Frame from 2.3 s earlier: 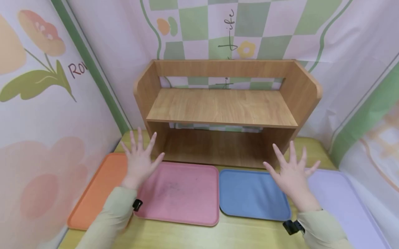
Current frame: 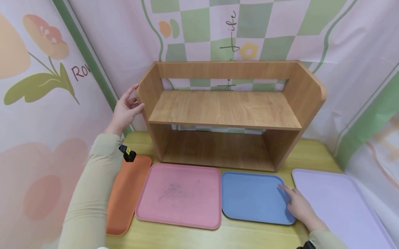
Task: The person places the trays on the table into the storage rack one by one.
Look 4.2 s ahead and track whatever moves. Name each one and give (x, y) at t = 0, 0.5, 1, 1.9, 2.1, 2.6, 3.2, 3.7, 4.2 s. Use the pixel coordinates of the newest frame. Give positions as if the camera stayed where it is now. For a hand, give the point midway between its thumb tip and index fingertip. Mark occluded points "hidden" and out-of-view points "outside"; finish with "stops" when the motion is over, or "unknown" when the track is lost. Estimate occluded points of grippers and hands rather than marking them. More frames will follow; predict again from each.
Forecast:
blue tray: (257, 197) (258, 197) (259, 195) (263, 187) (260, 180) (242, 153) (234, 130) (224, 126) (217, 121)
right hand: (293, 194) (295, 193) (294, 188) (306, 185) (305, 178) (292, 154) (279, 138) (268, 133) (256, 129)

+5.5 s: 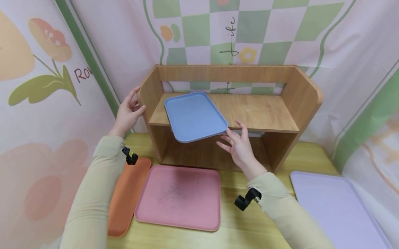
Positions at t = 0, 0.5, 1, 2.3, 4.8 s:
blue tray: (195, 116) (191, 115) (182, 112) (177, 108) (177, 108)
right hand: (240, 125) (228, 126) (214, 126) (211, 129) (356, 212)

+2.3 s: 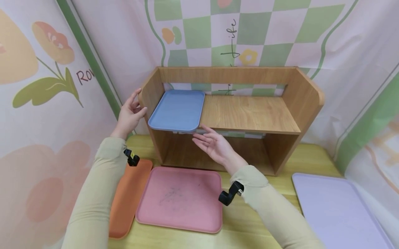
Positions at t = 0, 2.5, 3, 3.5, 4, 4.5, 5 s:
lavender tray: (341, 213) (341, 213) (334, 211) (328, 210) (317, 207) (317, 205) hidden
right hand: (212, 130) (359, 214) unknown

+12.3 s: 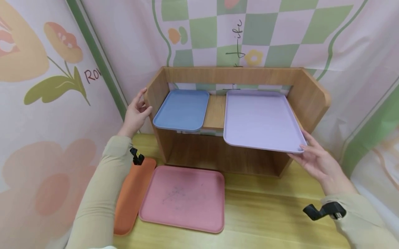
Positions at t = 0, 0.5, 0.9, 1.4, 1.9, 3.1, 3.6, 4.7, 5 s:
right hand: (308, 138) (308, 137) (308, 143) (284, 164) (254, 178) (229, 190) (228, 191) (231, 185) (232, 185)

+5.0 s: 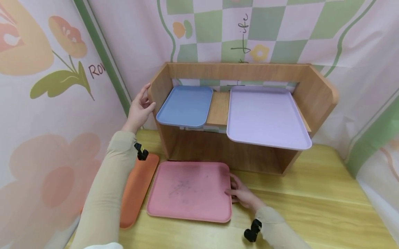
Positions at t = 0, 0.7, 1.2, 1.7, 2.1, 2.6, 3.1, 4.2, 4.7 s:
pink tray: (190, 190) (199, 189) (206, 187) (214, 180) (220, 170) (215, 168) (210, 167) (207, 159) (207, 159)
right hand: (235, 182) (243, 182) (250, 179) (259, 179) (261, 176) (253, 178) (248, 179) (234, 179) (248, 172)

